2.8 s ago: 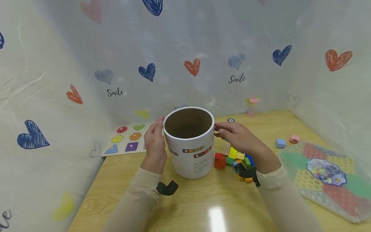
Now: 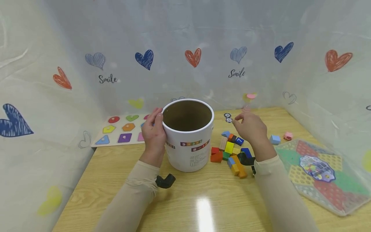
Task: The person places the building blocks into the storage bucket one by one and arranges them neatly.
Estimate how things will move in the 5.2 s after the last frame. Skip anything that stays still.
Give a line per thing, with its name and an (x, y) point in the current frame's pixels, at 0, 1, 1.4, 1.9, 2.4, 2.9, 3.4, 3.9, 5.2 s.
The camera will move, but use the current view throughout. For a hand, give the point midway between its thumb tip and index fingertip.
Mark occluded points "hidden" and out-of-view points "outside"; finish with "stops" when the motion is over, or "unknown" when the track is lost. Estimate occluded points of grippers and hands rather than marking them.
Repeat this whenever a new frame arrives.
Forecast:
dark blue number cube: (239, 141) (228, 109) (209, 114) hidden hidden hidden hidden hidden hidden
dark brown block: (232, 139) (232, 139) (232, 139) (232, 139) (232, 139) (228, 108) (212, 113) hidden hidden
small orange-red block: (230, 136) (230, 136) (230, 136) (230, 136) (230, 136) (230, 136) (230, 136) (230, 136) (205, 112)
right hand: (233, 121) (226, 110) (209, 113) (227, 119) (232, 139) (227, 111) (214, 112) (225, 119) (207, 111)

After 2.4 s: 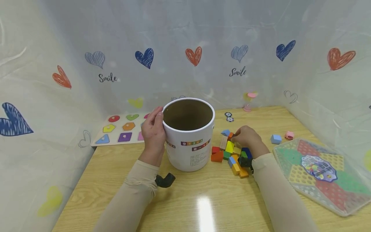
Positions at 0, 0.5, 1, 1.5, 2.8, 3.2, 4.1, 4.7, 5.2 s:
dark brown block: (233, 139) (229, 107) (213, 112) hidden hidden hidden hidden hidden hidden
small orange-red block: (230, 135) (230, 135) (230, 135) (230, 135) (206, 111) hidden hidden hidden hidden
light blue triangular block: (225, 133) (225, 133) (225, 133) (225, 133) (225, 133) (225, 133) (226, 132) (226, 131) (215, 102)
right hand: (233, 139) (228, 110) (215, 111) (226, 118) (208, 110) (220, 105) (224, 129) (225, 133) (214, 104)

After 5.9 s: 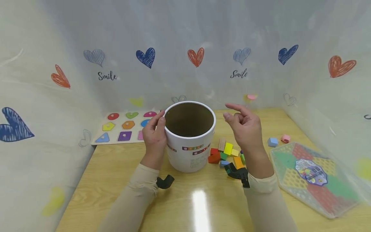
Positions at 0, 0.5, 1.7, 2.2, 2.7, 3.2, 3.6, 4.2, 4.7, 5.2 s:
light blue triangular block: (205, 127) (198, 136) (198, 136) (198, 136) hidden hidden hidden hidden hidden hidden
long natural wood block: (221, 145) (223, 141) (235, 105) (215, 108) (193, 127) stops
bright yellow rectangular block: (228, 149) (228, 149) (228, 149) (228, 149) (228, 149) (234, 149) (233, 137) (210, 118) hidden hidden
right hand: (224, 110) (225, 132) (233, 109) (216, 114) (231, 113) (236, 146) (232, 137) (211, 118) (231, 118) (253, 148)

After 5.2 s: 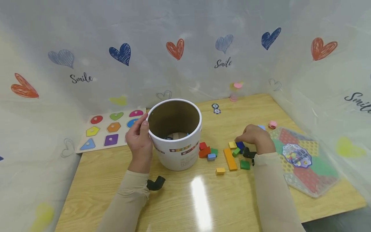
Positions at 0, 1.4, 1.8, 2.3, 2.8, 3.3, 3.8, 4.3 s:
long dark blue block: (241, 146) (192, 120) hidden hidden hidden hidden hidden hidden
light green block: (236, 151) (236, 151) (236, 151) (233, 154) (223, 127) (191, 118) hidden hidden
long orange block: (230, 159) (230, 159) (230, 159) (230, 159) (230, 159) (230, 159) (230, 159) (222, 169)
right hand: (241, 140) (194, 120) (212, 114) (233, 151) (222, 129) (192, 120) (220, 132) (226, 164)

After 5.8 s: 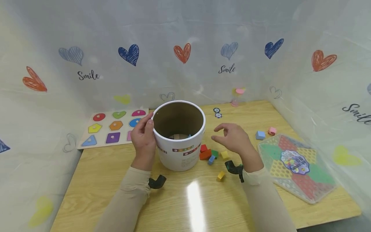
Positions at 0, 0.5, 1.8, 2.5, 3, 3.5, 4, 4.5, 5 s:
orange-red wedge block: (205, 155) (206, 153) (216, 148) (234, 131) (239, 131) (225, 110) hidden hidden hidden
red cube: (203, 148) (203, 148) (203, 148) (203, 148) (203, 148) (203, 148) (203, 148) (204, 146) (216, 115)
right hand: (211, 135) (209, 151) (210, 129) (229, 137) (239, 135) (224, 118) (211, 119) (204, 145) (213, 120)

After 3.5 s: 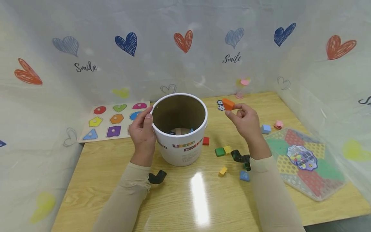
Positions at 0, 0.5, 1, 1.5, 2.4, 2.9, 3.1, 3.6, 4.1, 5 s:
red cube: (206, 141) (206, 141) (206, 141) (218, 109) hidden hidden hidden hidden (184, 132) (184, 132)
green cube: (220, 152) (220, 152) (220, 152) (220, 152) (220, 152) (220, 151) (215, 120) (207, 115) hidden hidden
pale yellow cube: (228, 150) (228, 150) (228, 150) (228, 150) (228, 150) (228, 150) (228, 150) (228, 150) (228, 150) (203, 113)
right hand: (227, 112) (214, 114) (207, 140) (215, 114) (219, 121) (219, 150) (214, 125) (206, 118) (221, 132) (204, 118)

